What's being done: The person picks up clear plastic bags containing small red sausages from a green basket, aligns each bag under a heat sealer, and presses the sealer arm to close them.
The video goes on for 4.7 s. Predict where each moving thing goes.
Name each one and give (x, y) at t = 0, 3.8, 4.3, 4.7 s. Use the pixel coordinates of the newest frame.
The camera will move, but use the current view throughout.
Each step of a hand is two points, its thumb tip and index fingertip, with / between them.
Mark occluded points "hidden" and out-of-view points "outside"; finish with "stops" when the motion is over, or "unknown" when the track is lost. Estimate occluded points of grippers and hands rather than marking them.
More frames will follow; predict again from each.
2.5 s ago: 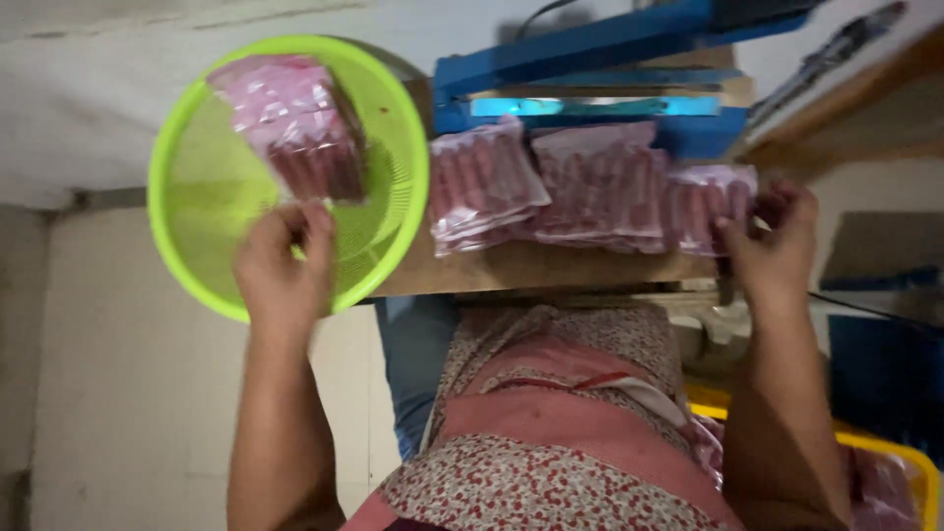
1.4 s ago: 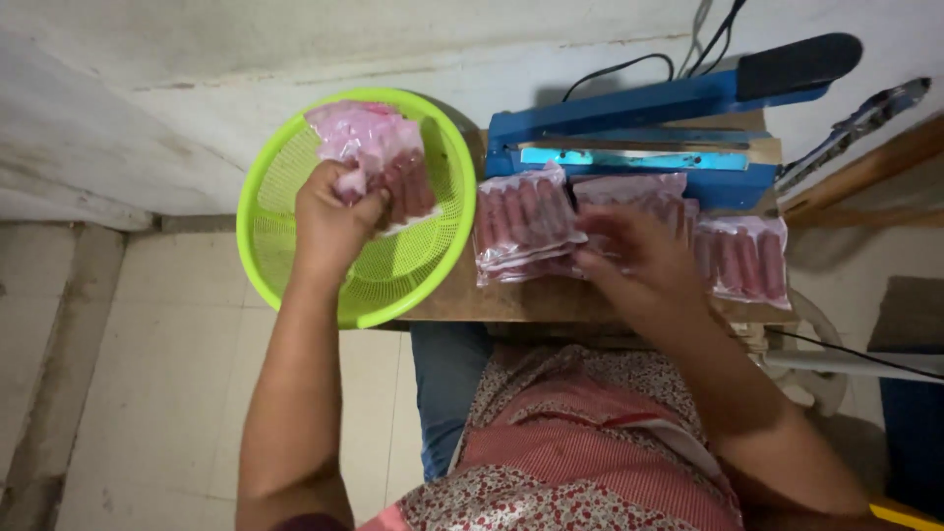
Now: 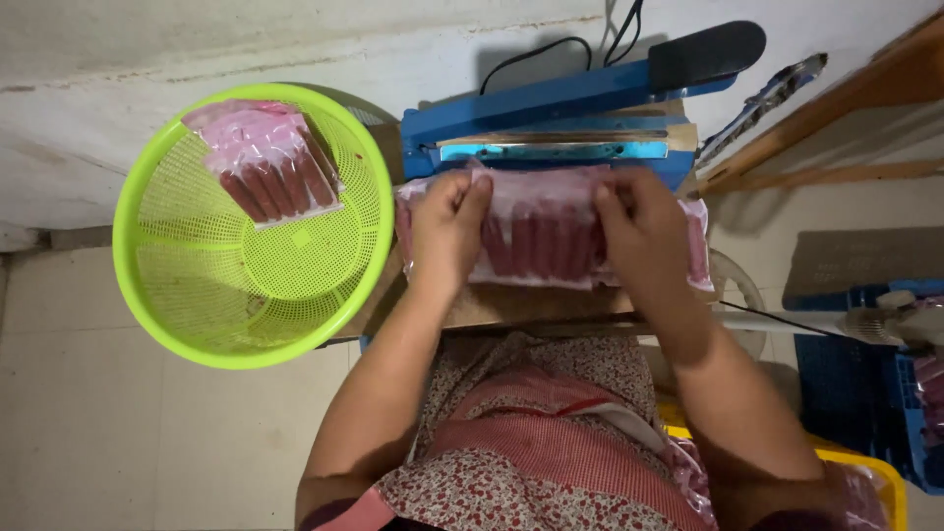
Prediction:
clear bag of red sausages: (541, 226) (538, 176) stops
blue heat sealer with black-handled arm: (568, 106) (554, 131) (527, 150) (533, 144)
left hand: (484, 181)/(484, 197) (515, 435)/(514, 391) (535, 321)/(558, 318) (545, 332)/(561, 327)
right hand: (598, 191)/(600, 184) (707, 23)/(723, 8) (684, 87)/(669, 40) (691, 72)/(678, 35)

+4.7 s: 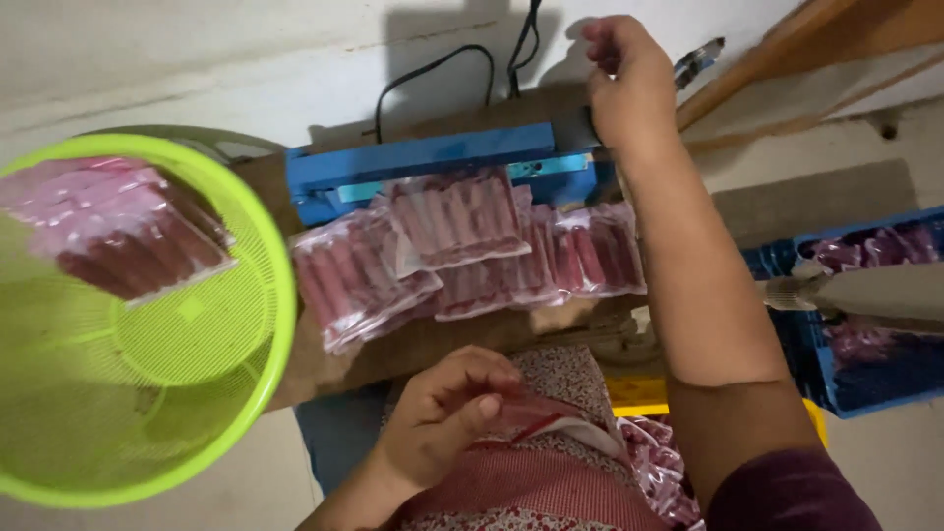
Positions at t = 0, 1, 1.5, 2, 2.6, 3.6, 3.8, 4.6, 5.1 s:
clear bag of red sausages: (457, 220) (457, 220) (457, 218) (476, 293) (467, 331) (458, 208) (458, 209) (444, 219) (444, 219)
blue heat sealer with black-handled arm: (450, 159) (481, 120) (481, 120) (481, 120) (481, 120) (481, 120) (481, 120) (468, 144) (466, 160)
left hand: (494, 400)/(510, 385) (141, 360)/(134, 348) (204, 344)/(198, 327) (405, 334)/(370, 272) (388, 299)/(390, 294) (425, 212)/(405, 184) (419, 214)/(394, 179) (388, 333)/(378, 308) (269, 343)/(253, 321)
right hand: (602, 73)/(584, 34) (551, 185)/(560, 154) (478, 208)/(513, 147) (506, 295)/(516, 248) (508, 271)/(513, 268) (499, 147)/(506, 150) (522, 141)/(534, 142) (584, 50)/(600, 16) (588, 76)/(572, 50)

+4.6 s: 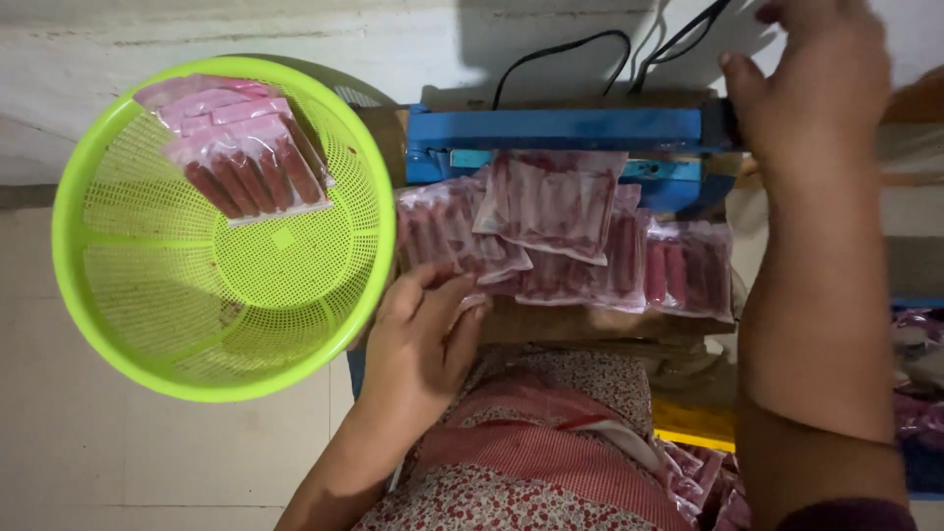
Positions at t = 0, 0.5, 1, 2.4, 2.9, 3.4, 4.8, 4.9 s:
clear bag of red sausages: (552, 204) (552, 204) (552, 204) (546, 209) (798, 260) (688, 263) (702, 266) (702, 266)
clear bag of red sausages: (248, 170) (248, 170) (248, 170) (259, 231) (437, 260) (530, 269) (560, 204) (559, 203)
blue heat sealer with black-handled arm: (578, 133) (569, 149) (573, 131) (595, 118) stops
left hand: (477, 306)/(472, 280) (367, 291)/(355, 266) (203, 200)/(168, 175) (256, 278)/(204, 307) (389, 308)/(365, 301) (490, 318)/(469, 300) (525, 198)/(492, 168) (524, 193)/(498, 176)
right hand: (730, 56)/(761, 22) (723, 85)/(715, 54) (740, 62)/(749, 49) (575, 215)/(624, 175) (839, 275)/(936, 248) (725, 266)/(788, 224) (623, 146)/(625, 150) (622, 143)/(622, 146)

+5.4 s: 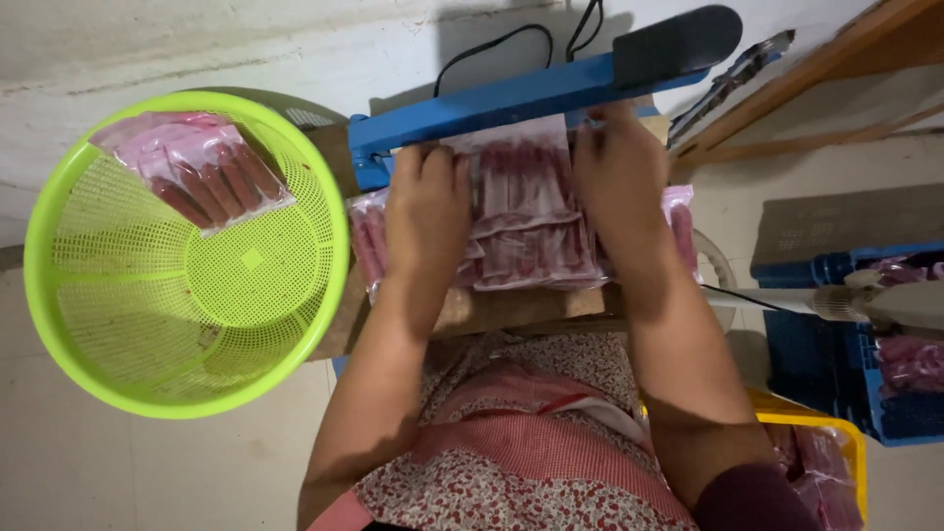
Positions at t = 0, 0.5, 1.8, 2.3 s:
blue heat sealer with black-handled arm: (528, 100) (515, 105) (516, 132) (506, 120)
left hand: (463, 162)/(452, 160) (433, 269)/(427, 252) (193, 208)/(174, 197) (220, 202)/(208, 187)
right hand: (578, 129)/(592, 116) outside (634, 43)/(630, 31) (650, 42)/(655, 24)

